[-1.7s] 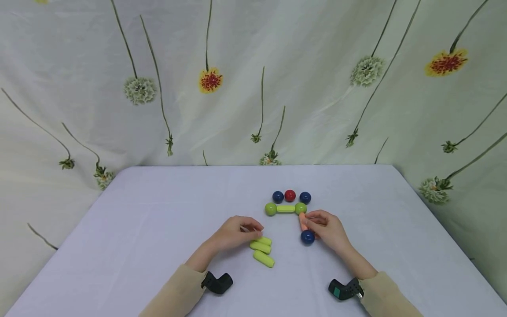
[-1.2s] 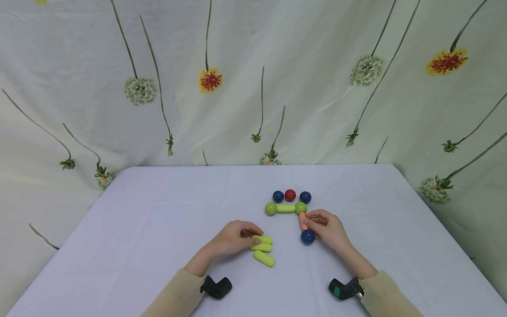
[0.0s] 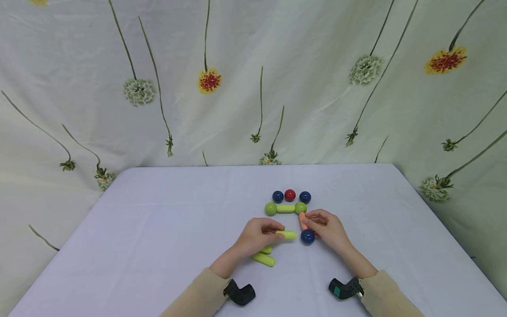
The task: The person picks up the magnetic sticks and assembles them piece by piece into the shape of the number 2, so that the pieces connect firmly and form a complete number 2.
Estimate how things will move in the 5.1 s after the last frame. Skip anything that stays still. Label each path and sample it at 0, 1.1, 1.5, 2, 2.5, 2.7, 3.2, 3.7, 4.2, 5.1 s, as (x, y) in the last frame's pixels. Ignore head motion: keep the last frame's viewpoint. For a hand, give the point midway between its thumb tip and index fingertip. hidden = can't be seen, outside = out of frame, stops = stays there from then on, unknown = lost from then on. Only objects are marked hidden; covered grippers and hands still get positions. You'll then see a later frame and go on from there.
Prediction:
left hand: (274, 231) (279, 233) (279, 234) (279, 234) (272, 225) (268, 217) (260, 197) (265, 191) (271, 194) (272, 193)
right hand: (295, 218) (295, 218) (297, 227) (297, 236) stops

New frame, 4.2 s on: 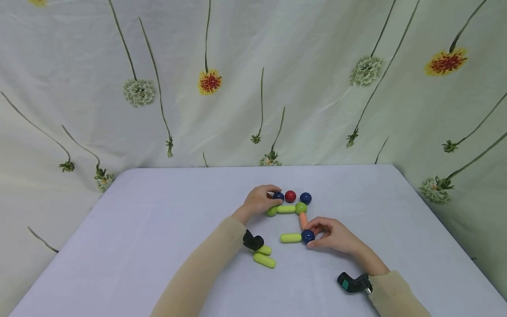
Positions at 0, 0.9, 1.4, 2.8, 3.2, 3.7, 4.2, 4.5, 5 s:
dark blue magnetic ball: (278, 198) (279, 197) (281, 201) (271, 232) stops
left hand: (272, 195) (273, 194) (274, 199) (263, 231) stops

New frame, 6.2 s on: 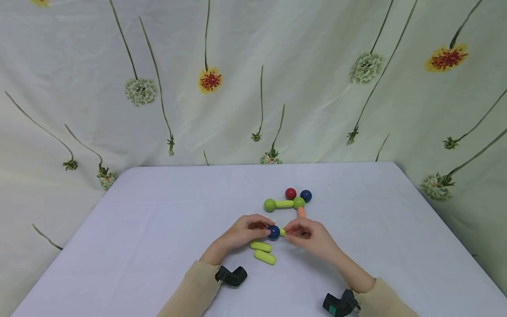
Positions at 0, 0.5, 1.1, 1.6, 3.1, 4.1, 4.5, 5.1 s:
lime green magnetic stick: (265, 257) (265, 257) (265, 256) (266, 258) (282, 248) (281, 247) (278, 247) (276, 250)
right hand: (275, 233) (262, 249) (259, 256) (260, 258) (274, 251) (272, 250) (269, 251) (267, 253)

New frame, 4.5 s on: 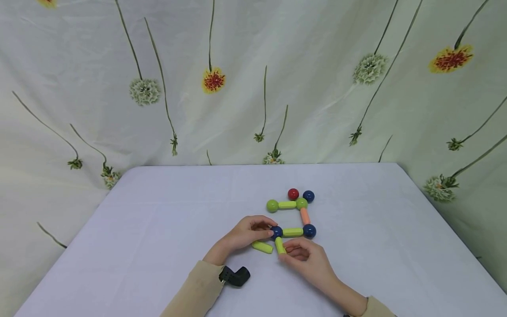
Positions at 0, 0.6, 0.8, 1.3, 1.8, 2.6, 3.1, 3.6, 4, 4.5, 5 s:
dark blue magnetic ball: (308, 196) (308, 196) (308, 196) (308, 196) (308, 196) (308, 196) (308, 196) (309, 196) (311, 197) (315, 198) (306, 217)
right hand: (272, 251) (270, 252) (270, 253) (269, 252) (283, 225) (305, 196) (300, 193) (298, 195) (300, 196) (304, 197) (296, 216)

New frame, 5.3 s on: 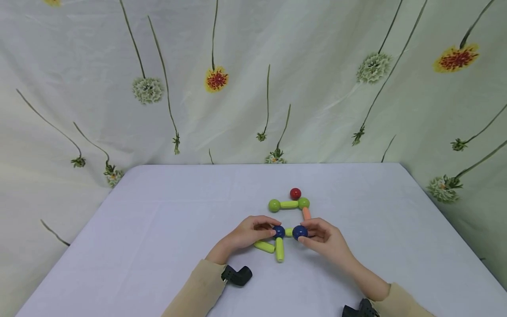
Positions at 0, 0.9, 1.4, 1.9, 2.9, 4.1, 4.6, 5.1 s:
dark blue magnetic ball: (300, 232) (286, 265) (284, 268) stops
right hand: (290, 232) (275, 263) (272, 266) (271, 267) (272, 267) (271, 267) (271, 265) (269, 257)

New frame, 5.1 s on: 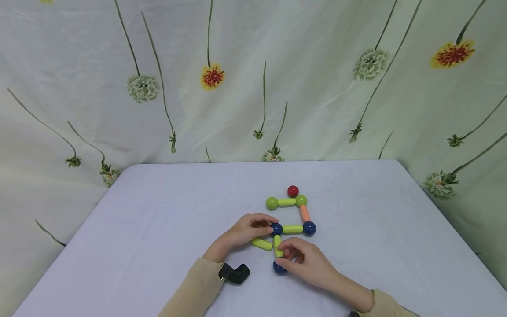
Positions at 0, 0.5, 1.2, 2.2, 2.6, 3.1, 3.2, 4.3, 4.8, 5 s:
lime green magnetic stick: (262, 244) (262, 244) (262, 244) (263, 243) (263, 243) (263, 243) (267, 246) (295, 259) (300, 261) (300, 262)
left hand: (265, 225) (265, 225) (264, 225) (264, 225) (263, 225) (262, 226) (257, 225) (267, 259) (270, 264) (270, 264)
right hand: (267, 255) (263, 247) (256, 244) (256, 245) (256, 245) (257, 245) (261, 247) (288, 259) (292, 261) (293, 262)

